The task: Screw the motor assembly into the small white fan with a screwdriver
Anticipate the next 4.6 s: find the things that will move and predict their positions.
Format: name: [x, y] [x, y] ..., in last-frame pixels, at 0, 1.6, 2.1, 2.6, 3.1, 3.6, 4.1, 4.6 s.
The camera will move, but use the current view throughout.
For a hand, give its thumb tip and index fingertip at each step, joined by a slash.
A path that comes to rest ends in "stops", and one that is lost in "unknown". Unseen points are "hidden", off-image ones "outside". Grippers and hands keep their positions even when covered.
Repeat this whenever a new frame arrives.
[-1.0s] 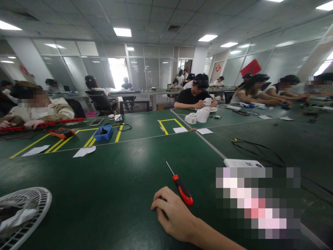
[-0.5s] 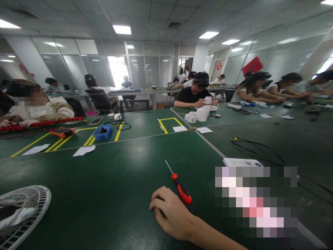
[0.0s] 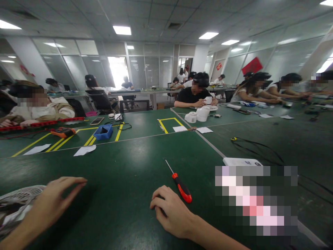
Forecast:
small white fan grille with motor assembly: [13, 208] [13, 208] [92, 187] [125, 177] [144, 172] [144, 171] stops
right hand: [158, 208]/[150, 210] [146, 196]/[149, 177] [146, 197]/[149, 177] [152, 195]/[149, 176] [159, 195]/[148, 182] [158, 200]/[148, 185] [157, 202]/[146, 185] [170, 184]/[161, 178]

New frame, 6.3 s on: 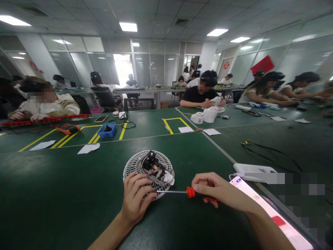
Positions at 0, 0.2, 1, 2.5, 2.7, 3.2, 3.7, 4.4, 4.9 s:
small white fan grille with motor assembly: [149, 174] [148, 174] [149, 174] [148, 174] [148, 175] [147, 176] [146, 181] stops
red and black screwdriver: [190, 192] [190, 191] [189, 190] [197, 180] [193, 181] [189, 181] [190, 185] stops
left hand: [151, 190]/[153, 190] [150, 188]/[153, 186] [150, 189]/[154, 186] [150, 172]/[145, 157] [152, 169]/[151, 159] [155, 178]/[153, 169] [152, 185]/[153, 175] stops
right hand: [190, 187]/[192, 194] [190, 185]/[193, 193] [190, 188]/[193, 190] [196, 179]/[201, 186] [193, 180]/[199, 186] [189, 184]/[195, 187] [190, 186]/[192, 192] [190, 181]/[193, 190] [190, 181]/[195, 192]

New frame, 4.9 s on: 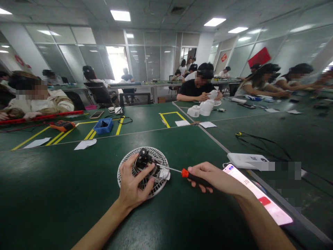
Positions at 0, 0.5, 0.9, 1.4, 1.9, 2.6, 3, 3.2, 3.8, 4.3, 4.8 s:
left hand: [150, 177]/[153, 165] [152, 177]/[153, 166] [152, 177]/[153, 165] [153, 177]/[154, 165] [153, 177]/[152, 166] [152, 177]/[153, 165] [152, 177]/[153, 165] [152, 178]/[154, 166] [152, 178]/[153, 165] [149, 178]/[146, 168] [148, 176]/[148, 165]
right hand: [185, 169]/[190, 180] [184, 168]/[190, 179] [184, 176]/[191, 177] [185, 179]/[192, 175] [185, 183]/[192, 175] [186, 185]/[191, 176] [185, 176]/[188, 183] [185, 173]/[192, 185] [186, 172]/[187, 185] stops

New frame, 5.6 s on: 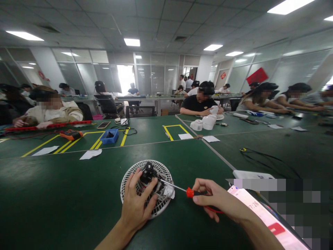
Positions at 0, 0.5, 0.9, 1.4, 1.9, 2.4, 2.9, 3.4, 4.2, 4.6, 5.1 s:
right hand: [191, 200]/[195, 195] [190, 192]/[193, 195] [191, 197]/[191, 194] [195, 179]/[194, 183] [191, 182]/[188, 188] [192, 179]/[185, 185] [191, 190]/[191, 184] [191, 183]/[188, 184] [190, 182]/[188, 189] [191, 192]/[192, 185] [192, 184]/[189, 185]

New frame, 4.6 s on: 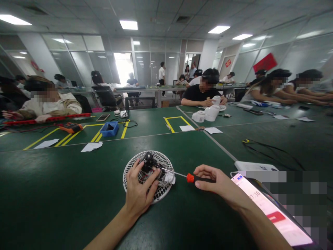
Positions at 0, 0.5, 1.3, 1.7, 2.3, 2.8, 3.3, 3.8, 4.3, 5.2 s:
right hand: [193, 182]/[194, 175] [194, 175]/[191, 175] [194, 175]/[191, 175] [193, 176]/[189, 175] [194, 171]/[191, 176] [195, 179]/[196, 175] [193, 173]/[191, 174] [196, 168]/[191, 174] [194, 180]/[193, 173] [194, 182]/[193, 172]

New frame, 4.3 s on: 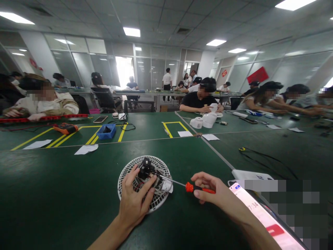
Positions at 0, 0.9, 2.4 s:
red and black screwdriver: [189, 187] [189, 188] [193, 180]
left hand: [149, 186]/[154, 177] [148, 187]/[154, 177] [149, 187]/[146, 173]
right hand: [192, 189]/[191, 182] [192, 191]/[190, 180] [196, 179]/[192, 178]

